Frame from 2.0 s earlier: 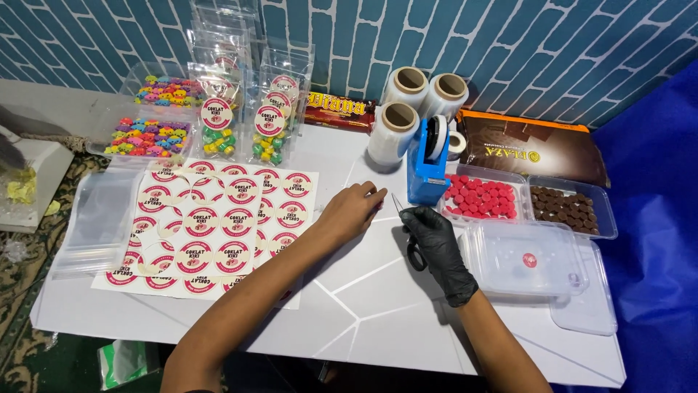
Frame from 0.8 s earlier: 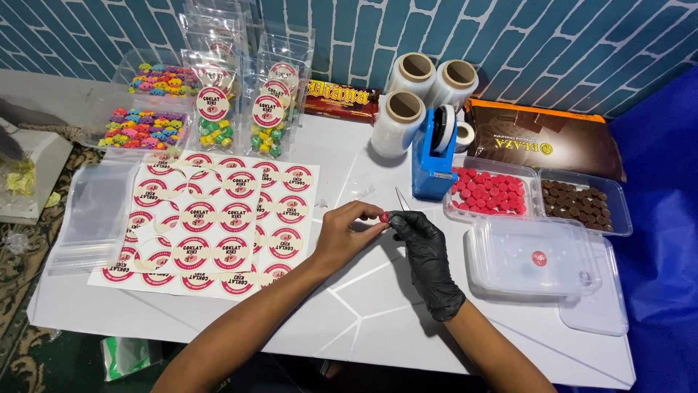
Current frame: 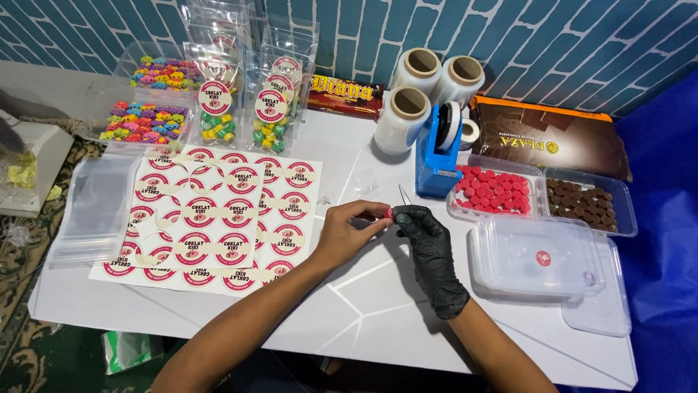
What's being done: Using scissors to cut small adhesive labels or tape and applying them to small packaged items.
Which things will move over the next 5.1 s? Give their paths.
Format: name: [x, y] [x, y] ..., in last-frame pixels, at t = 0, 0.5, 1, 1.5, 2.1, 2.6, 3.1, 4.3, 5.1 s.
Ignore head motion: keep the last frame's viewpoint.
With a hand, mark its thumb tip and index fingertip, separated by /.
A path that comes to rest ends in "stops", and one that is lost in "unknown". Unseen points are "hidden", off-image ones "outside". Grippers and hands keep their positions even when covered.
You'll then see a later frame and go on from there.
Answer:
small round red candy: [389, 214] [390, 215] [390, 214] [388, 213] [386, 216] [386, 225] [389, 221] [389, 227] [390, 228]
left hand: [390, 222]/[390, 208] [390, 222]/[390, 207] [391, 221]/[391, 205] [393, 223]/[388, 209] [391, 223]/[385, 212] [390, 226]/[387, 217] [389, 229]/[389, 213] [388, 237]/[381, 215] [391, 230]/[389, 223]
right hand: [399, 212]/[398, 205] [400, 214]/[401, 206] [398, 215]/[401, 207] [395, 216]/[400, 205] [397, 220]/[397, 208] [402, 223]/[395, 207] [403, 219]/[405, 209] [396, 221]/[398, 219] [395, 220]/[397, 223]

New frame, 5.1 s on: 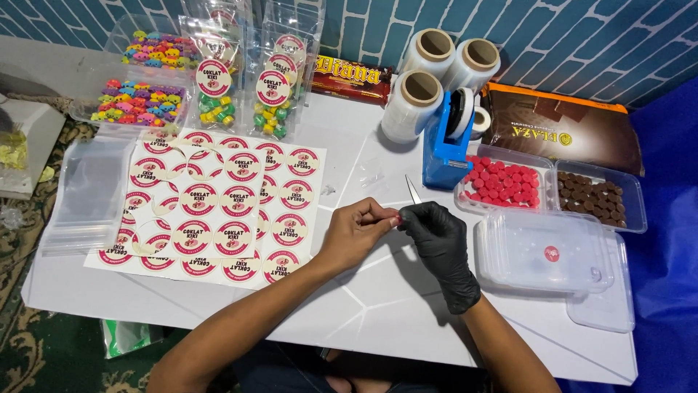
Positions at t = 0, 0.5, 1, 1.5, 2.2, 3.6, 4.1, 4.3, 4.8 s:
small round red candy: [396, 221] [400, 219] [400, 219] [402, 220] [403, 219] [397, 217] [373, 183] [357, 154] [346, 145]
left hand: [397, 222]/[395, 215] [399, 225]/[398, 219] [400, 227]/[400, 223] [400, 225]/[405, 206] [402, 229]/[399, 204] [400, 227]/[402, 212] [381, 191]/[374, 170] [358, 158]/[356, 148] [354, 161]/[348, 141]
right hand: [402, 212]/[403, 215] [424, 200]/[433, 199] [405, 212]/[403, 206] [413, 211]/[415, 205] [407, 219]/[413, 201] [403, 214]/[407, 197] [421, 205]/[424, 199] [420, 206]/[421, 200] [408, 208]/[413, 199]

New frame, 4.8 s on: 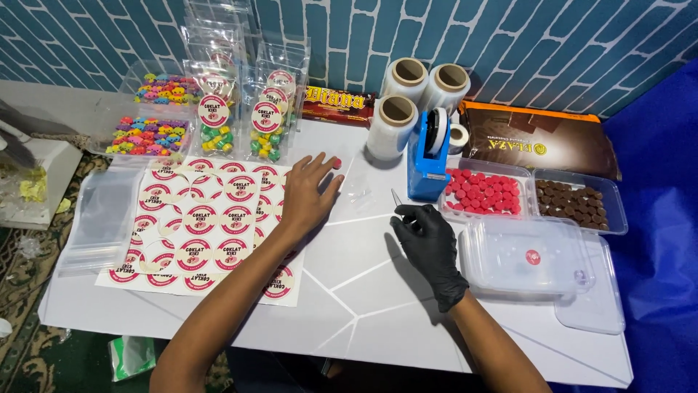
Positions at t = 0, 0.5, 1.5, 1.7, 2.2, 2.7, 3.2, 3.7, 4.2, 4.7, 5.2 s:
small piece of clear plastic film: [356, 192] [356, 192] [355, 193] [358, 191] [364, 217] [355, 217] [358, 215] [351, 204] [352, 218] [362, 238] [366, 238]
left hand: [341, 177]/[336, 159] [339, 192]/[341, 186] [333, 193]/[336, 186] [330, 192]/[334, 184] [357, 212]/[353, 190] [350, 203]/[355, 202] [350, 204]/[356, 204] [344, 199]/[349, 199] [346, 196]/[367, 203] [352, 208]/[384, 229] [352, 215]/[386, 227]
right hand: [394, 218]/[399, 210] [368, 201]/[381, 206] [354, 179]/[368, 181] [360, 178]/[366, 179] [378, 204]/[376, 200] [382, 210]/[375, 203] [379, 220]/[373, 223] [391, 218]/[389, 221] [412, 208]/[410, 200] [386, 213]/[401, 201] [386, 233]/[396, 217]

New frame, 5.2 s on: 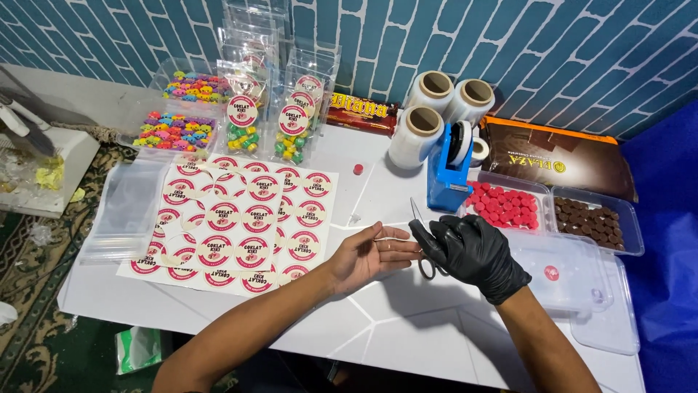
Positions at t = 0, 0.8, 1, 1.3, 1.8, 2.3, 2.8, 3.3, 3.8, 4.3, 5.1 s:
small piece of clear plastic film: [395, 246] [382, 232] [384, 235] [385, 235] [385, 236] [385, 237] [384, 237] [385, 238] [383, 238] [385, 240] [390, 242]
small round brown chocolate: hidden hidden hidden hidden hidden hidden hidden hidden hidden [561, 187] [395, 239]
left hand: [377, 222]/[409, 236] [383, 223]/[382, 226] [384, 226]/[384, 228] [384, 226]/[384, 229] [384, 225]/[385, 227] [386, 227]/[387, 228] [387, 227]/[381, 231] [387, 227]/[381, 230] [386, 227]/[380, 231] [387, 229]/[381, 232] [390, 235]/[392, 233]
right hand: [412, 242]/[423, 226] [490, 208]/[493, 201] [495, 199]/[495, 189] [469, 208]/[472, 201] [461, 200]/[479, 196] [479, 207]/[483, 196] [565, 192]/[569, 197] [551, 204]/[552, 201] [556, 202]/[551, 199] [561, 190]/[558, 189] [408, 242]/[404, 238]

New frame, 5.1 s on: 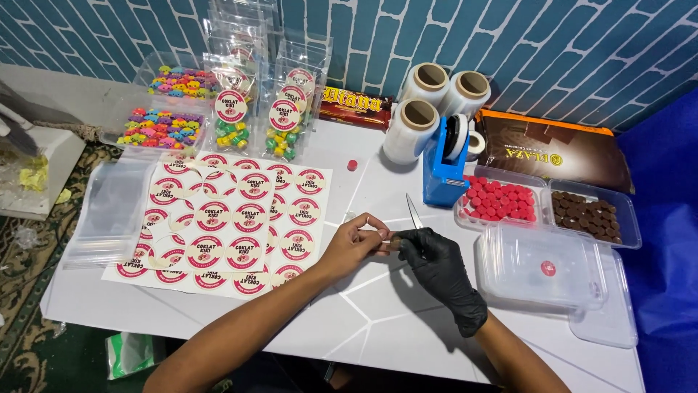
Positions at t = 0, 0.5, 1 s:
left hand: [385, 232]/[387, 230] [395, 245]/[391, 234] [382, 239]/[387, 238]
right hand: [403, 239]/[400, 235] [403, 236]/[400, 227] [419, 231]/[404, 232]

